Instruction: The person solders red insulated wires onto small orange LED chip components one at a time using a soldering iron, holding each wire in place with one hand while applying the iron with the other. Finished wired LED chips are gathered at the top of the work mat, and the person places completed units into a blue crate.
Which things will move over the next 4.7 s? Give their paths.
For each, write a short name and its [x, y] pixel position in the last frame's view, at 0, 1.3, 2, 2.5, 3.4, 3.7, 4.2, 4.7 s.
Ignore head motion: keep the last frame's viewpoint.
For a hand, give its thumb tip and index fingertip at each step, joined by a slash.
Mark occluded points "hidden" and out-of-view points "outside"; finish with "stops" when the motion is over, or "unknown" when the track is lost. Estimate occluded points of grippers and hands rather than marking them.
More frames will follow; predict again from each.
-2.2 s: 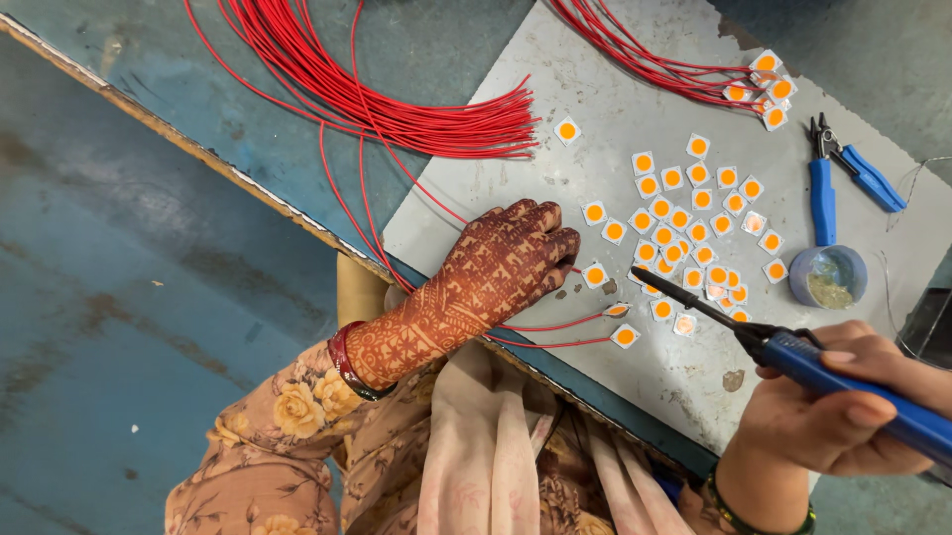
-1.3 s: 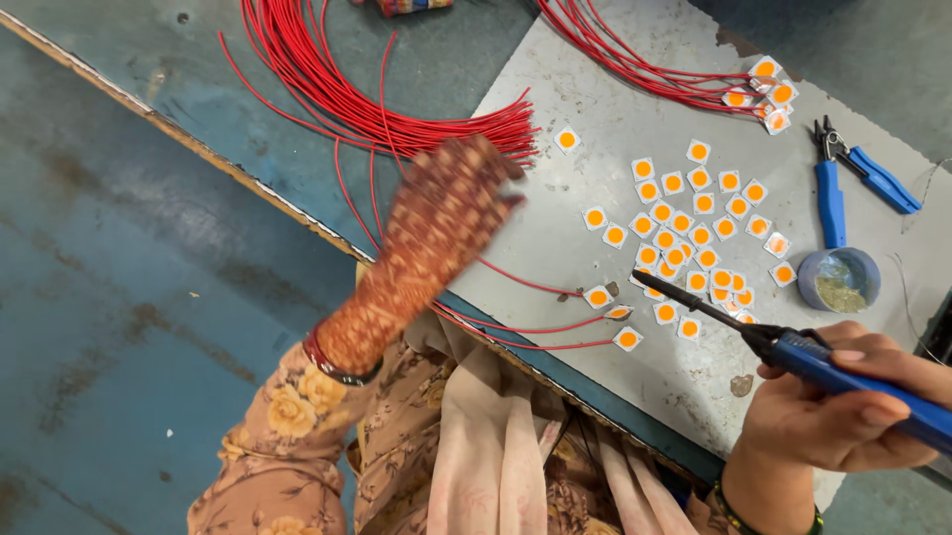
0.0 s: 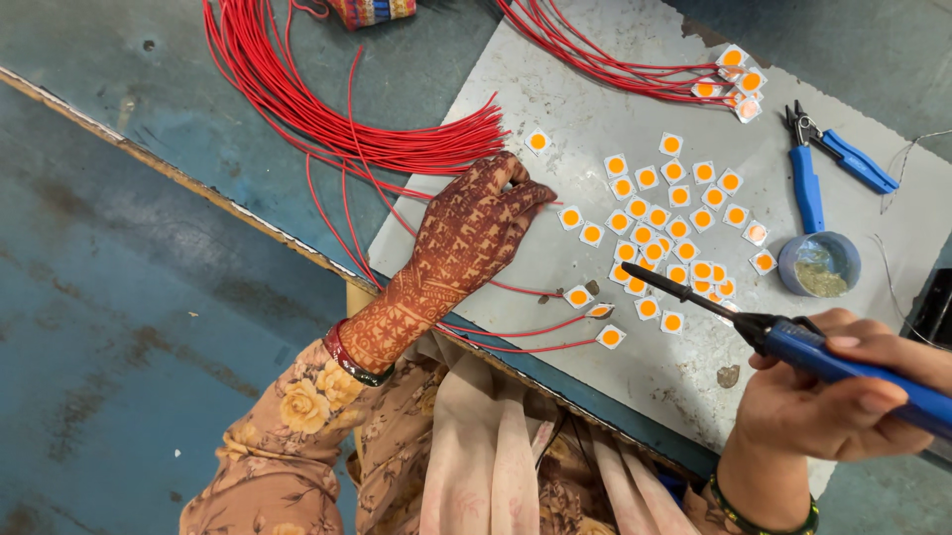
blue soldering iron: [803, 349] [710, 253] [681, 233] [806, 244] [877, 324] [878, 326] [855, 309] [855, 313]
red wire: [364, 177] [376, 178] [379, 178] [379, 178] [398, 191] [413, 199] stops
orange LED chip: [571, 217] [571, 217] [571, 217] [571, 217] [587, 291] stops
left hand: [529, 212]/[544, 197] [543, 209]/[552, 197] [545, 215]/[555, 204] [545, 215]/[555, 204] [564, 275]/[564, 246] [590, 246]/[590, 204] [507, 181]/[521, 158] [467, 196]/[458, 168]
right hand: [889, 399]/[864, 353] [680, 249]/[694, 226] [624, 209]/[645, 210] [884, 284]/[860, 244] outside/[926, 341] outside/[939, 346] outside/[891, 332] outside/[894, 332]

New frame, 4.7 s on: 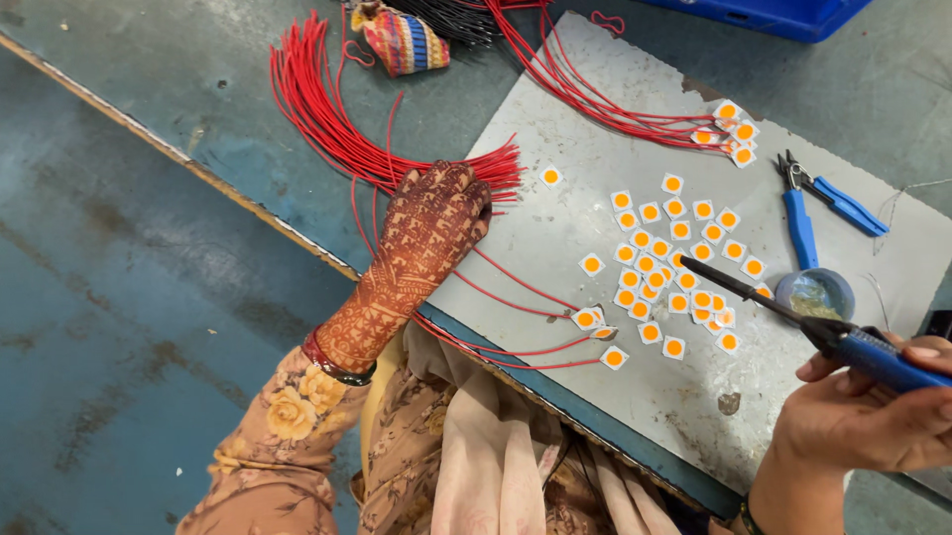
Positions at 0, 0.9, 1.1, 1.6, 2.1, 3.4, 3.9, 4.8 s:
blue soldering iron: [855, 349] [738, 290] [728, 290] [724, 295] [720, 297] [875, 357] [907, 363] [884, 373]
red wire: [393, 181] [393, 181] [393, 181] [393, 181] [393, 181] [393, 181] [393, 181] [413, 242]
red wire: [483, 257] [483, 257] [483, 257] [483, 257] [483, 257] [483, 257] [483, 257] [405, 248]
red wire: [379, 184] [422, 211] [422, 214] [424, 217] [423, 216] [423, 215] [421, 221] [396, 241]
orange LED chip: [585, 318] [585, 318] [585, 318] [585, 318] [585, 318] [585, 318] [585, 318] [579, 346]
orange LED chip: [591, 265] [591, 265] [591, 265] [591, 265] [591, 265] [591, 265] [590, 273] [577, 338]
bunch of red wires with LED chips: [498, 357] [498, 357] [498, 357] [498, 357] [498, 357] [498, 357] [498, 357] [454, 323]
left hand: [486, 226]/[479, 200] [563, 273]/[567, 261] [564, 274]/[570, 262] [564, 274]/[569, 262] [564, 275]/[568, 263] [565, 274]/[567, 260] [556, 280]/[557, 267] [514, 356]/[522, 335]
right hand: outside/[895, 370] [717, 294]/[722, 262] [703, 293]/[712, 264] [695, 297]/[706, 269] [690, 299]/[700, 272] outside/[941, 360] outside/[891, 403] outside/[900, 399]

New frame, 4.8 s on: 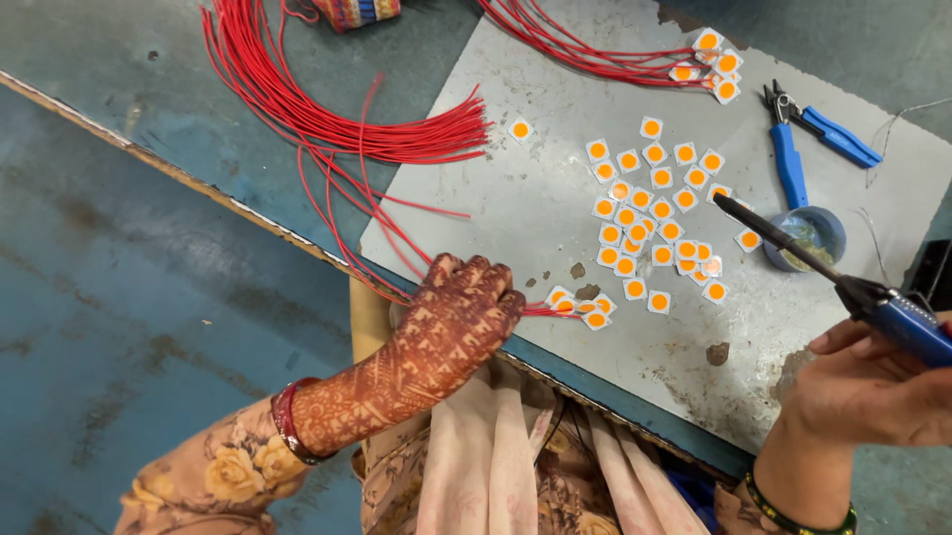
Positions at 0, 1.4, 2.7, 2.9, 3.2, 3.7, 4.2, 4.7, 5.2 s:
blue soldering iron: [881, 309] [939, 318] [936, 343] [921, 335] [885, 331] outside outside outside outside
bunch of red wires with LED chips: [431, 293] outside hidden hidden hidden hidden hidden hidden hidden
left hand: [500, 322]/[507, 301] outside [486, 260]/[485, 240] [470, 256]/[470, 236] [452, 239]/[462, 229] [471, 269]/[474, 256] [487, 260]/[493, 254] [500, 262]/[502, 256] [643, 290]/[666, 246]
right hand: outside/[897, 334] outside/[912, 358] outside outside/[941, 342] outside/[917, 340] outside outside outside outside

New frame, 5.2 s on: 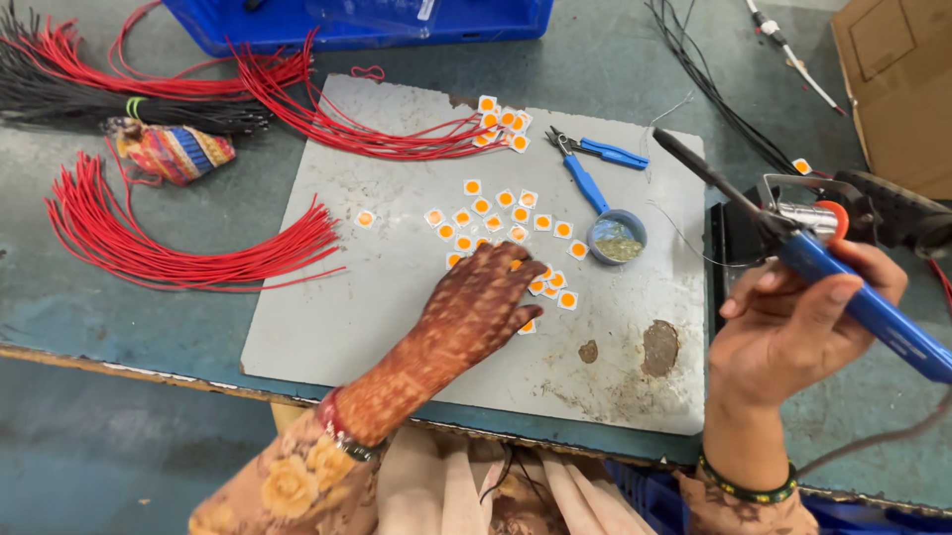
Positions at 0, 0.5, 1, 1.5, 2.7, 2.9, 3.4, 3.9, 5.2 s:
blue soldering iron: [815, 263] [813, 278] [798, 271] [804, 231] [793, 229] [791, 220] [749, 184] [743, 193] [738, 181]
left hand: [534, 310]/[537, 266] [504, 332]/[529, 311] [477, 341]/[495, 317] [544, 295]/[564, 271] [526, 295]/[525, 270] [533, 275]/[528, 237] [448, 340]/[443, 300] [475, 336]/[463, 303] [485, 286]/[464, 256]
right hand: [849, 296]/[834, 264] [856, 319]/[823, 284] [849, 323]/[789, 309] [890, 353]/[813, 347] [881, 353]/[804, 346] [885, 353]/[807, 346] [851, 334]/[800, 349] [845, 319]/[791, 319] [846, 319]/[789, 336]

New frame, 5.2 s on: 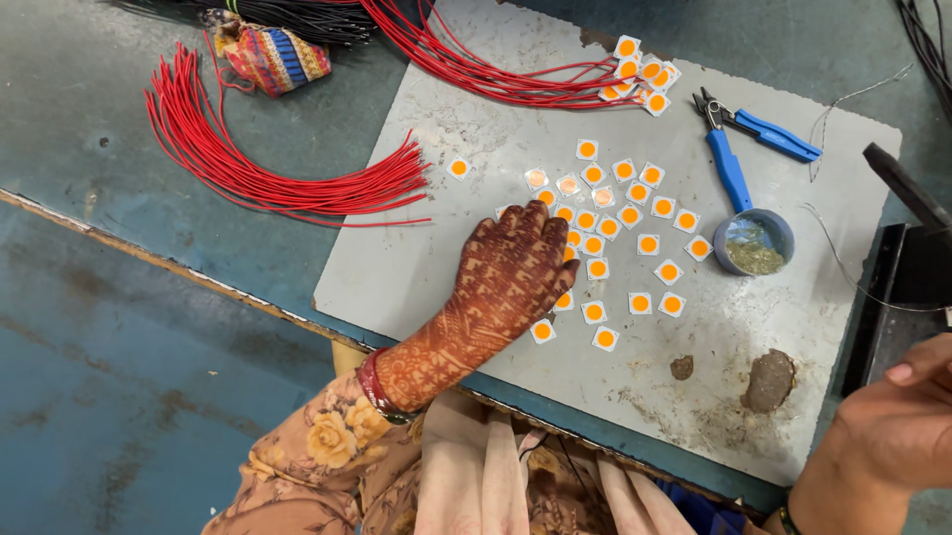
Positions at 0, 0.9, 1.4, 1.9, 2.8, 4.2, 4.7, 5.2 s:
blue soldering iron: [915, 193] [900, 174] [897, 172] [901, 189] [901, 186] hidden hidden hidden
orange LED chip: [458, 168] [458, 168] [464, 166] [465, 192] [468, 246] stops
orange LED chip: hidden [522, 292] [522, 292] [522, 292] hidden [500, 298] [494, 292] [494, 292]
orange LED chip: hidden [545, 301] [545, 301] [545, 301] [527, 305] [520, 315] stops
left hand: [569, 262]/[553, 225] [440, 203]/[440, 172] [469, 186]/[459, 149] [497, 255]/[496, 225] [522, 326]/[535, 290] [506, 316]/[510, 285] [400, 250]/[387, 225] [419, 232]/[409, 212]

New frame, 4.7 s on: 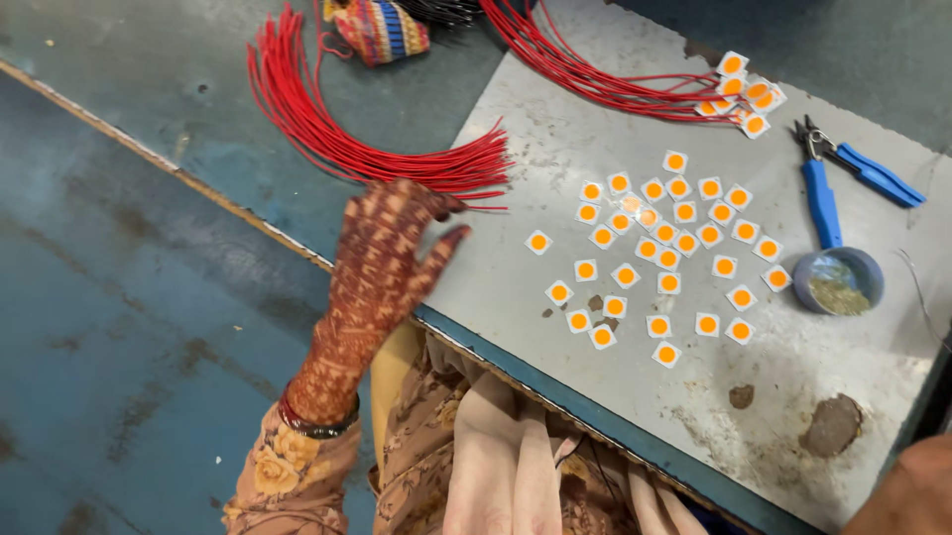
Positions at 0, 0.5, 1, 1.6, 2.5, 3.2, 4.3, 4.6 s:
blue soldering iron: hidden hidden outside [946, 384] [946, 389] [945, 383] [935, 379] [913, 397]
red wire: [357, 181] [370, 185] [384, 204] [399, 245] [406, 250] [409, 250] [395, 262] [394, 262]
orange LED chip: [602, 336] [602, 336] [602, 336] [602, 336] [604, 349] [605, 361] [616, 365] [616, 364]
left hand: [464, 237]/[457, 210] [481, 222]/[475, 201] [527, 275]/[523, 256] [561, 338]/[589, 314] [589, 363]/[605, 325] [602, 379]/[605, 337] [602, 377]/[603, 348] [593, 387]/[609, 337]

